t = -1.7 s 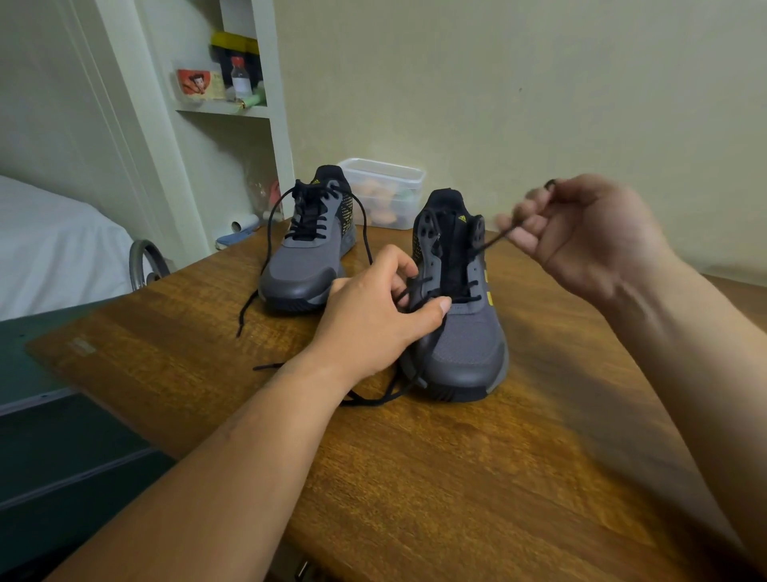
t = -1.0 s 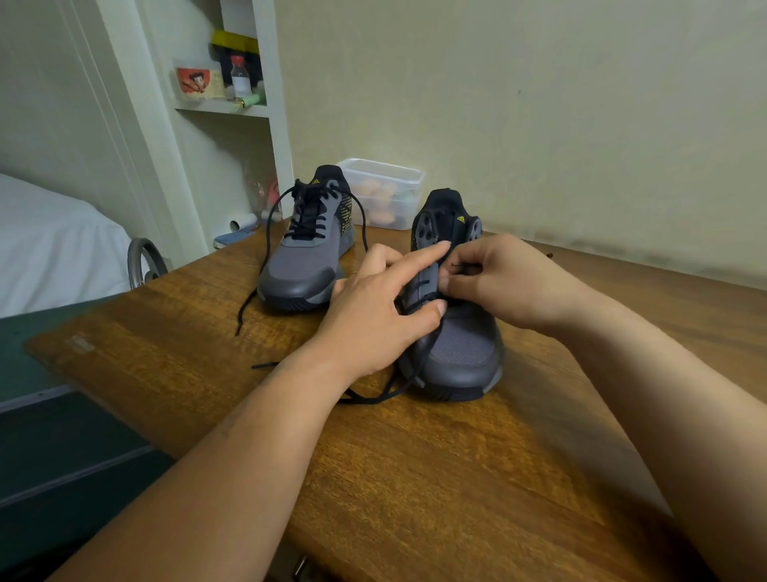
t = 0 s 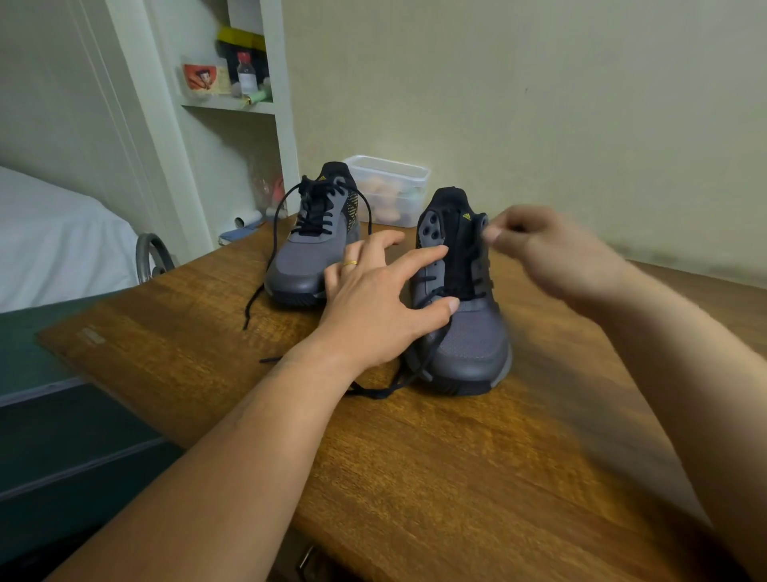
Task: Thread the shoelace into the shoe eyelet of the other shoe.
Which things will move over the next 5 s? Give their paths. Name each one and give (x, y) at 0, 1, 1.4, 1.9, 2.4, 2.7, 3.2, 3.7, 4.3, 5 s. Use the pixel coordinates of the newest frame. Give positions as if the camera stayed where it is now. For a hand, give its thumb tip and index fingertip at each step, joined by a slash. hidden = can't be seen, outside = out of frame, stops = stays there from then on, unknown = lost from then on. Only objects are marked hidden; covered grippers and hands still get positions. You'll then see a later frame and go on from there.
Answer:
black shoelace: (455, 286) (466, 261) (456, 284) (464, 269) (467, 265) (465, 264) (464, 274) (462, 270) (493, 286) (465, 315)
grey sneaker with yellow stripes: (461, 312) (463, 312) (462, 311) (462, 312) (461, 309) (460, 304) (460, 304) (460, 304) (466, 329) (457, 309)
left hand: (453, 299)/(443, 242) (451, 292)/(440, 240) (449, 292)/(440, 240) (450, 294)/(442, 242) (455, 290)/(440, 246) (431, 265)/(423, 277) (433, 231)/(451, 195) (463, 218)/(436, 254) (488, 291)/(497, 298) (448, 239)/(479, 230)
right hand: (485, 234)/(484, 248) (522, 204)/(518, 209) (464, 274)/(479, 277) (525, 230)/(537, 249) (526, 214)/(540, 237) (545, 192)/(527, 199) (536, 175)/(505, 175) (551, 207)/(529, 206) (541, 193)/(494, 195) (537, 224)/(515, 229)

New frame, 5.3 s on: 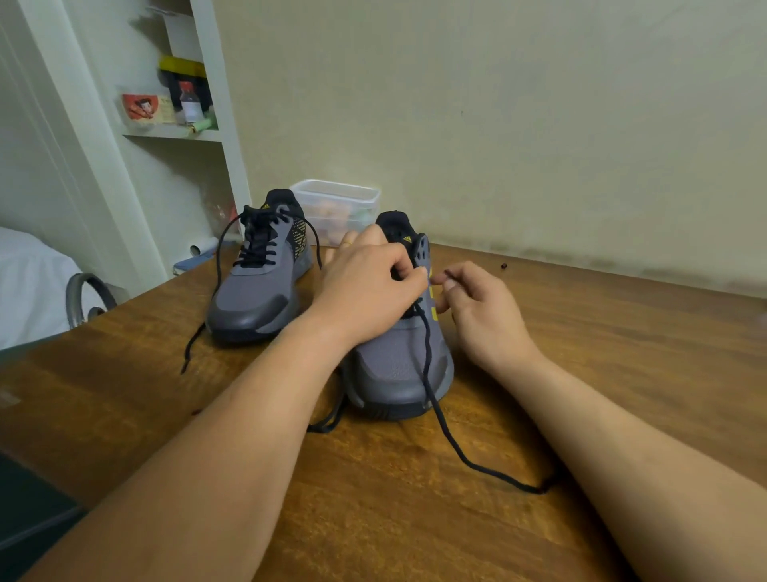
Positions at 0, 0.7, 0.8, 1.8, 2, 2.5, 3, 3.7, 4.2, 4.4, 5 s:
black shoelace: (427, 342) (437, 330) (435, 329) (437, 321) (438, 320) (436, 322) (436, 320) (435, 323) (442, 358) (415, 298) (410, 297)
left hand: (422, 269)/(408, 288) (418, 289)/(423, 283) (419, 288)/(423, 288) (421, 284)/(421, 290) (421, 286)/(424, 287) (419, 286)/(424, 286) (421, 286)/(424, 287) (423, 284)/(426, 290) (417, 282)/(425, 285) (383, 252)/(394, 256) (412, 276)/(407, 267)
right hand: (455, 280)/(438, 280) (452, 284)/(448, 277) (454, 280)/(451, 280) (452, 275)/(448, 285) (451, 274)/(447, 284) (451, 274)/(447, 286) (447, 275)/(440, 287) (430, 283)/(429, 290) (421, 279)/(435, 265) (430, 284)/(431, 260) (426, 290)/(414, 276)

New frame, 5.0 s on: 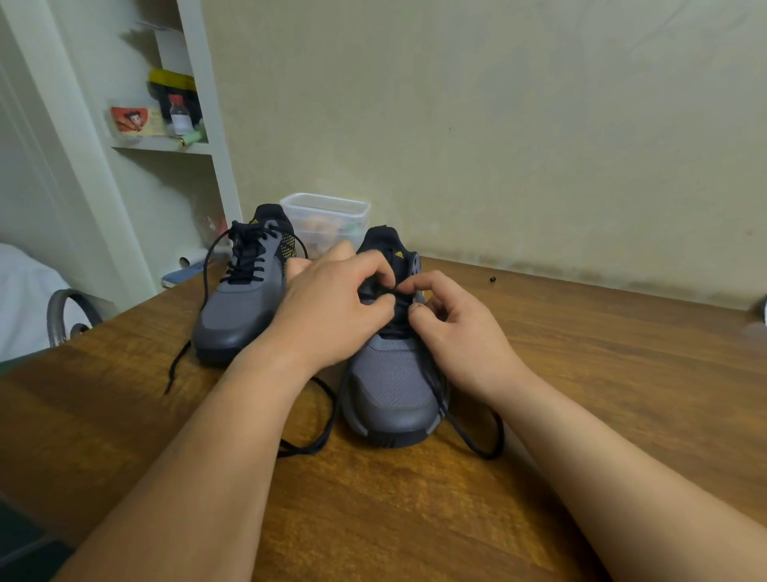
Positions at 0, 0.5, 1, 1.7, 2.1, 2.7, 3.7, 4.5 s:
black shoelace: (398, 314) (384, 304) (389, 323) (378, 301) (387, 318) (390, 312) (377, 294) (385, 310)
grey sneaker with yellow stripes: (392, 350) (395, 355) (404, 358) (416, 359) (410, 360) (411, 361) (409, 358) (392, 376)
left hand: (399, 294)/(395, 284) (358, 263)/(349, 273) (400, 299)/(394, 292) (291, 235)/(300, 243) (382, 295)/(379, 277) (367, 255)/(360, 265) (262, 213)/(261, 223) (361, 300)/(344, 318)
right hand: (414, 307)/(402, 293) (406, 307)/(400, 292) (407, 307)/(404, 295) (405, 309)/(403, 297) (407, 307)/(401, 296) (452, 287)/(405, 293) (446, 291)/(401, 293) (403, 296)/(400, 303)

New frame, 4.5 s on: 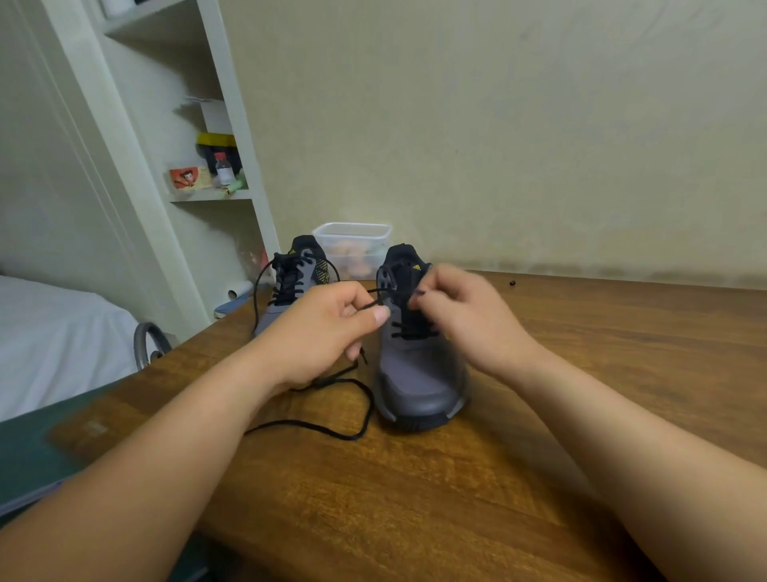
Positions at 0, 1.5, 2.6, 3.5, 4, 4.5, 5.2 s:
black shoelace: (405, 314) (381, 341) (407, 322) (394, 326) (393, 327) (407, 326) (404, 332)
grey sneaker with yellow stripes: (416, 346) (416, 346) (416, 346) (391, 349) (390, 353) (396, 351) (399, 353)
left hand: (384, 308)/(372, 324) (376, 220)/(391, 246) (384, 291)/(387, 304) (377, 306)/(375, 323) (386, 310)/(375, 314) (393, 326)/(375, 315) (394, 325)/(371, 326)
right hand: (419, 301)/(418, 308) (395, 298)/(369, 323) (419, 291)/(412, 288) (399, 313)/(395, 306) (393, 310)/(386, 305) (432, 273)/(427, 275) (396, 307)/(397, 314)

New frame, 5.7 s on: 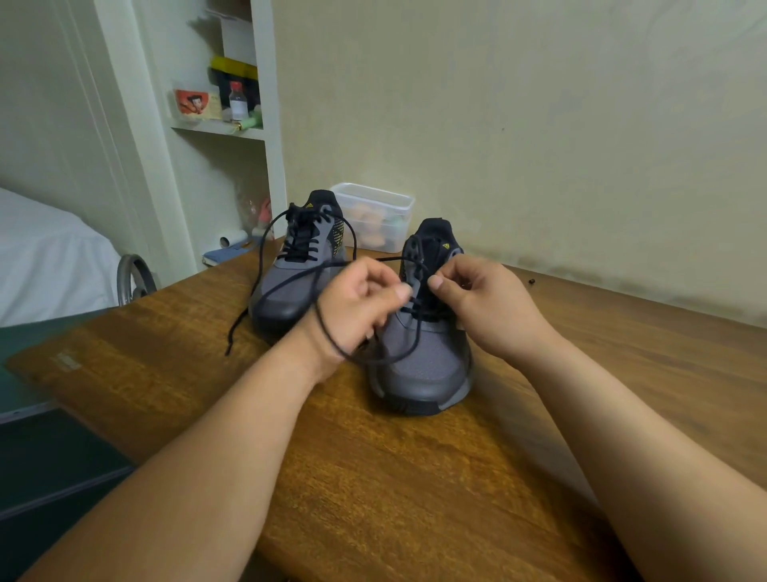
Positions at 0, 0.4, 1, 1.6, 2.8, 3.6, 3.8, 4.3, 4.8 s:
black shoelace: (418, 314) (428, 298) (423, 311) (424, 298) (418, 294) (430, 293) (423, 295) (421, 294) (437, 298)
left hand: (407, 294)/(399, 284) (424, 314)/(406, 284) (417, 312)/(405, 260) (412, 312)/(406, 257) (419, 317)/(407, 261) (416, 315)/(407, 262) (415, 315)/(406, 262) (414, 315)/(406, 262) (412, 290)/(392, 249)
right hand: (433, 277)/(440, 294) (492, 263)/(456, 271) (430, 285)/(430, 293) (448, 279)/(446, 269) (424, 285)/(420, 278) (507, 261)/(501, 260) (436, 289)/(424, 281) (430, 276)/(433, 286) (470, 309)/(466, 304)

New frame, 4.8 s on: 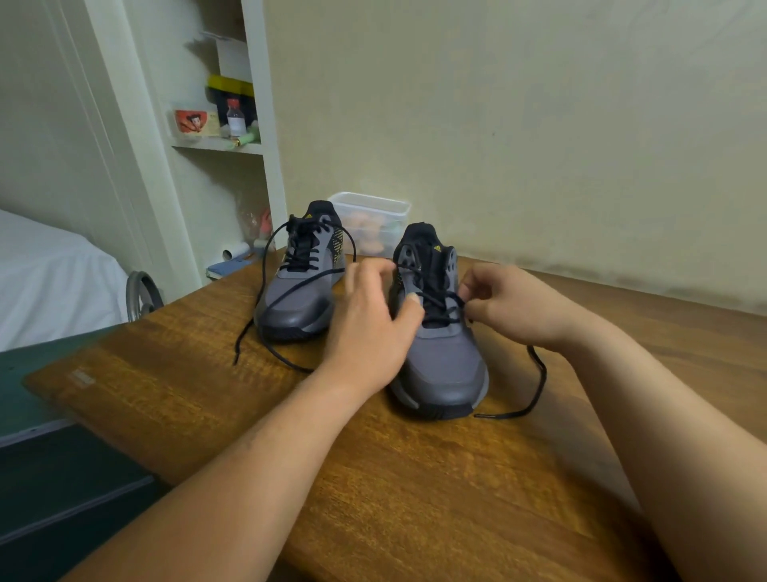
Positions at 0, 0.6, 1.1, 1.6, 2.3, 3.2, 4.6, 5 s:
left hand: (411, 294)/(391, 255) (428, 289)/(430, 236) (391, 283)/(401, 263) (417, 257)/(416, 264) (450, 255)/(441, 256) (433, 240)/(422, 267) (428, 265)/(422, 290) (447, 249)/(421, 289)
right hand: (469, 310)/(465, 305) (461, 275)/(454, 277) (487, 260)/(488, 272) (480, 281)/(475, 265) (444, 274)/(442, 277) (493, 207)/(481, 239) (454, 269)/(443, 267) (439, 270)/(441, 280)

